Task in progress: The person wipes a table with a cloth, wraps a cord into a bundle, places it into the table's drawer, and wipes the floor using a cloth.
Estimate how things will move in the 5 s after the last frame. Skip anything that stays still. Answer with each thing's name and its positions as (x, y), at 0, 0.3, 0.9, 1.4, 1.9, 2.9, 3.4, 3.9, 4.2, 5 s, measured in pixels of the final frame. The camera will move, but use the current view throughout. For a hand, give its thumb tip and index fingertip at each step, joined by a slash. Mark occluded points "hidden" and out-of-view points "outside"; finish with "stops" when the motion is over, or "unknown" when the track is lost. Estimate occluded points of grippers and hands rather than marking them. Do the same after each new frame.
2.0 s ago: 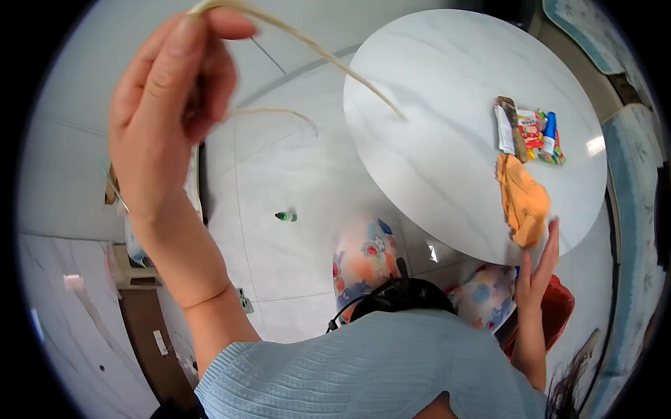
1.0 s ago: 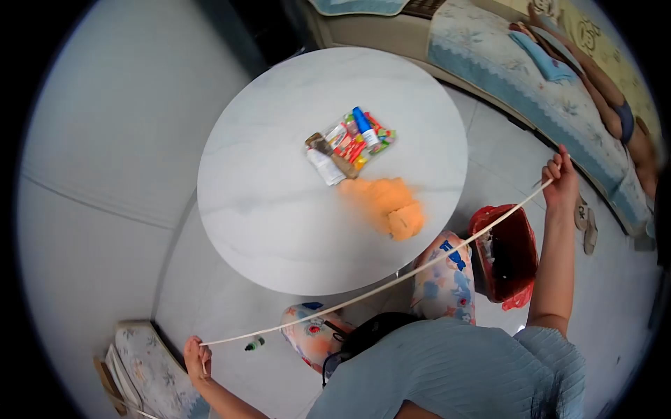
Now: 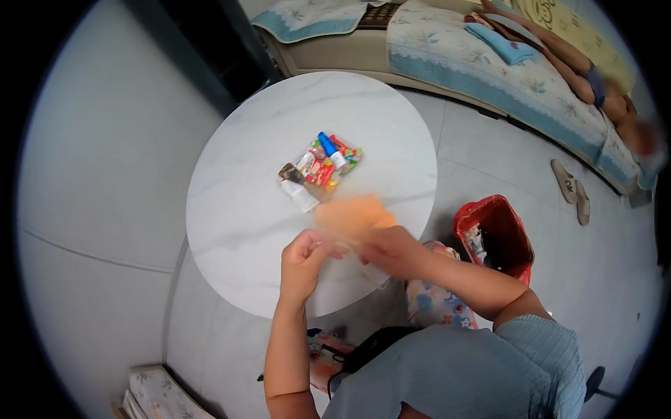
cream cord: (351, 256) (372, 255) (370, 231) (401, 235) (420, 252) (423, 235) (421, 237) (423, 239) (423, 243) (426, 252)
left hand: (330, 242)/(335, 240) (332, 201)/(344, 209) (345, 192)/(353, 201) (398, 217)/(395, 222) (411, 234)/(411, 237) (408, 229)/(411, 224) (410, 233)/(414, 223) (418, 243)/(421, 234) (420, 247)/(424, 242) (431, 251)/(433, 249)
right hand: (362, 245)/(353, 241) (368, 217)/(362, 210) (371, 223)/(370, 220) (404, 214)/(394, 225) (425, 254)/(417, 259) (427, 239)/(419, 239) (426, 242)/(419, 247) (427, 246)/(418, 251) (422, 251)/(413, 250) (427, 260)/(428, 256)

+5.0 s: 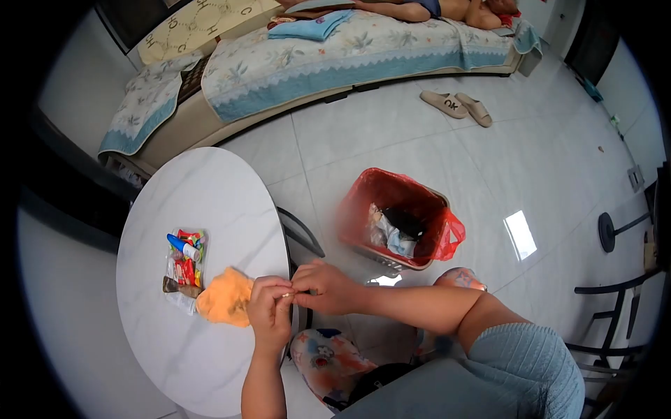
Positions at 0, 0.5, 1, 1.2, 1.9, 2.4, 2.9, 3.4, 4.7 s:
cream cord: (287, 296) (291, 287) (283, 281) (283, 281) (290, 287) (313, 253) (298, 242) (355, 234) (321, 256)
left hand: (290, 293)/(289, 290) (287, 292)/(288, 283) (274, 283)/(276, 277) (271, 285)/(277, 279) (276, 287)/(277, 270) (296, 298)/(313, 297) (189, 317)/(197, 324) (320, 235)/(321, 228) (307, 225)/(306, 221)
right hand: (295, 302)/(297, 296) (291, 289)/(284, 285) (290, 283)/(283, 285) (288, 283)/(284, 291) (285, 283)/(278, 292) (332, 194)/(320, 198) (437, 137)/(429, 134) (348, 185)/(336, 195) (323, 222)/(312, 227)

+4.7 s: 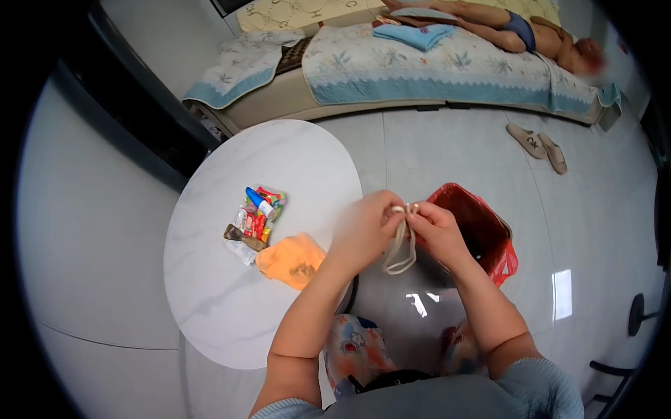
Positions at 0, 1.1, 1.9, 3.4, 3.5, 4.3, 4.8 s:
cream cord: (401, 243) (409, 233) (430, 217) (427, 213) (425, 215) (421, 222) (421, 210)
left hand: (397, 212)/(397, 209) (406, 215)/(406, 209) (431, 237)/(425, 202) (414, 222)/(415, 180) (409, 213)/(402, 172) (401, 212)/(405, 205) (392, 227)/(393, 219)
right hand: (411, 214)/(399, 216) (408, 219)/(396, 209) (437, 195)/(426, 200) (412, 208)/(401, 221) (421, 202)/(410, 219) (415, 211)/(404, 212) (417, 216)/(418, 198)

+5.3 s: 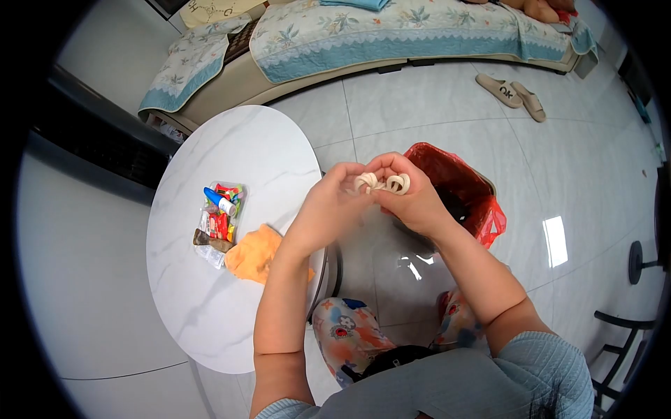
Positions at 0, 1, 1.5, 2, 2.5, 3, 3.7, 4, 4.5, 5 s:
cream cord: (380, 184) (371, 179) (399, 168) (370, 178) (402, 186) (368, 175) (370, 204) (372, 213) (374, 188) (373, 189)
left hand: (371, 198)/(368, 173) (338, 166)/(353, 169) (375, 192)/(376, 207) (299, 153)/(314, 157) (386, 193)/(387, 191) (371, 182)/(375, 182) (359, 178)/(355, 185) (366, 203)/(363, 198) (378, 205)/(374, 194) (370, 196)/(354, 197)
right hand: (372, 194)/(368, 171) (374, 194)/(365, 166) (410, 153)/(397, 158) (430, 139)/(425, 147) (428, 143)/(422, 150) (376, 177)/(361, 174) (386, 176)/(380, 183) (364, 221)/(367, 232) (371, 193)/(375, 208) (375, 182)/(362, 192)

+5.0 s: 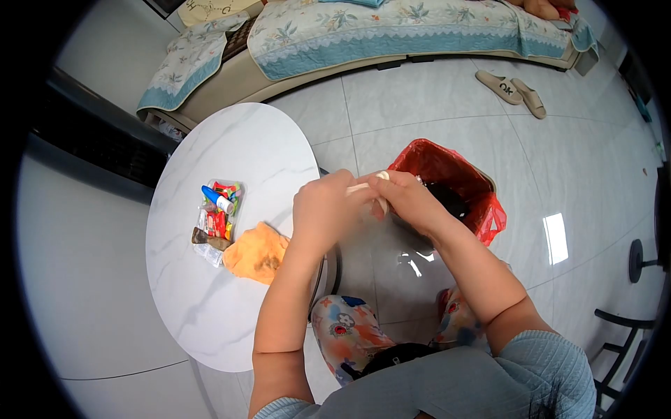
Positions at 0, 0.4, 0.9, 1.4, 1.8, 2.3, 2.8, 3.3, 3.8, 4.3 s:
cream cord: (370, 186) (374, 175) (371, 184) (367, 187) (369, 191) (383, 194) (376, 184) (355, 175) (358, 186) (379, 208)
left hand: (367, 193)/(351, 194) (358, 191)/(346, 205) (352, 196)/(348, 202) (369, 201)/(365, 186) (364, 191)/(360, 189) (371, 193)/(370, 187) (368, 189)/(371, 185) (332, 168)/(340, 167) (337, 175)/(338, 171) (350, 180)/(348, 178)
right hand: (372, 179)/(359, 189) (384, 169)/(370, 155) (376, 180)/(364, 160) (374, 190)/(362, 163) (370, 189)/(363, 166) (377, 182)/(373, 170) (379, 182)/(378, 165) (381, 177)/(378, 178) (369, 185)/(362, 171) (368, 194)/(363, 209)

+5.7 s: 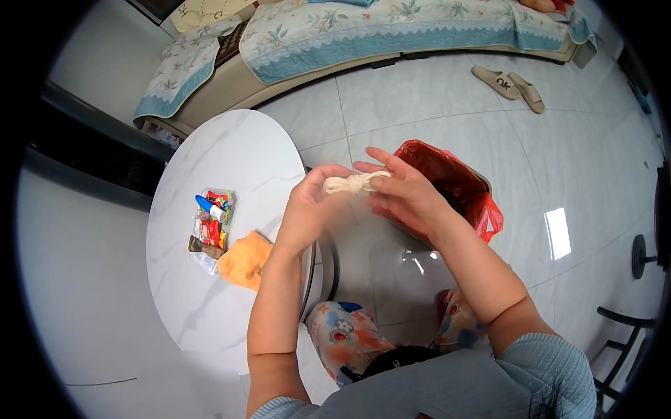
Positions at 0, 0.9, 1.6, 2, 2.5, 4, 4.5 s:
cream cord: (355, 183) (309, 185) (320, 194) (327, 186) (325, 187) (332, 303) (332, 303)
curved white table drawer: hidden hidden hidden (315, 299) (308, 302) (332, 339) (334, 336)
left hand: (350, 194)/(348, 173) (364, 286)/(370, 270) (316, 315)/(318, 312) (313, 320)/(313, 315) (315, 322)/(316, 315) (367, 346)/(369, 343) (366, 346)/(368, 343)
right hand: (375, 175)/(367, 157) (322, 187)/(319, 184) (334, 193)/(329, 189) (345, 183)/(340, 181) (346, 181)/(342, 181) (330, 278)/(329, 276) (328, 262)/(326, 257)

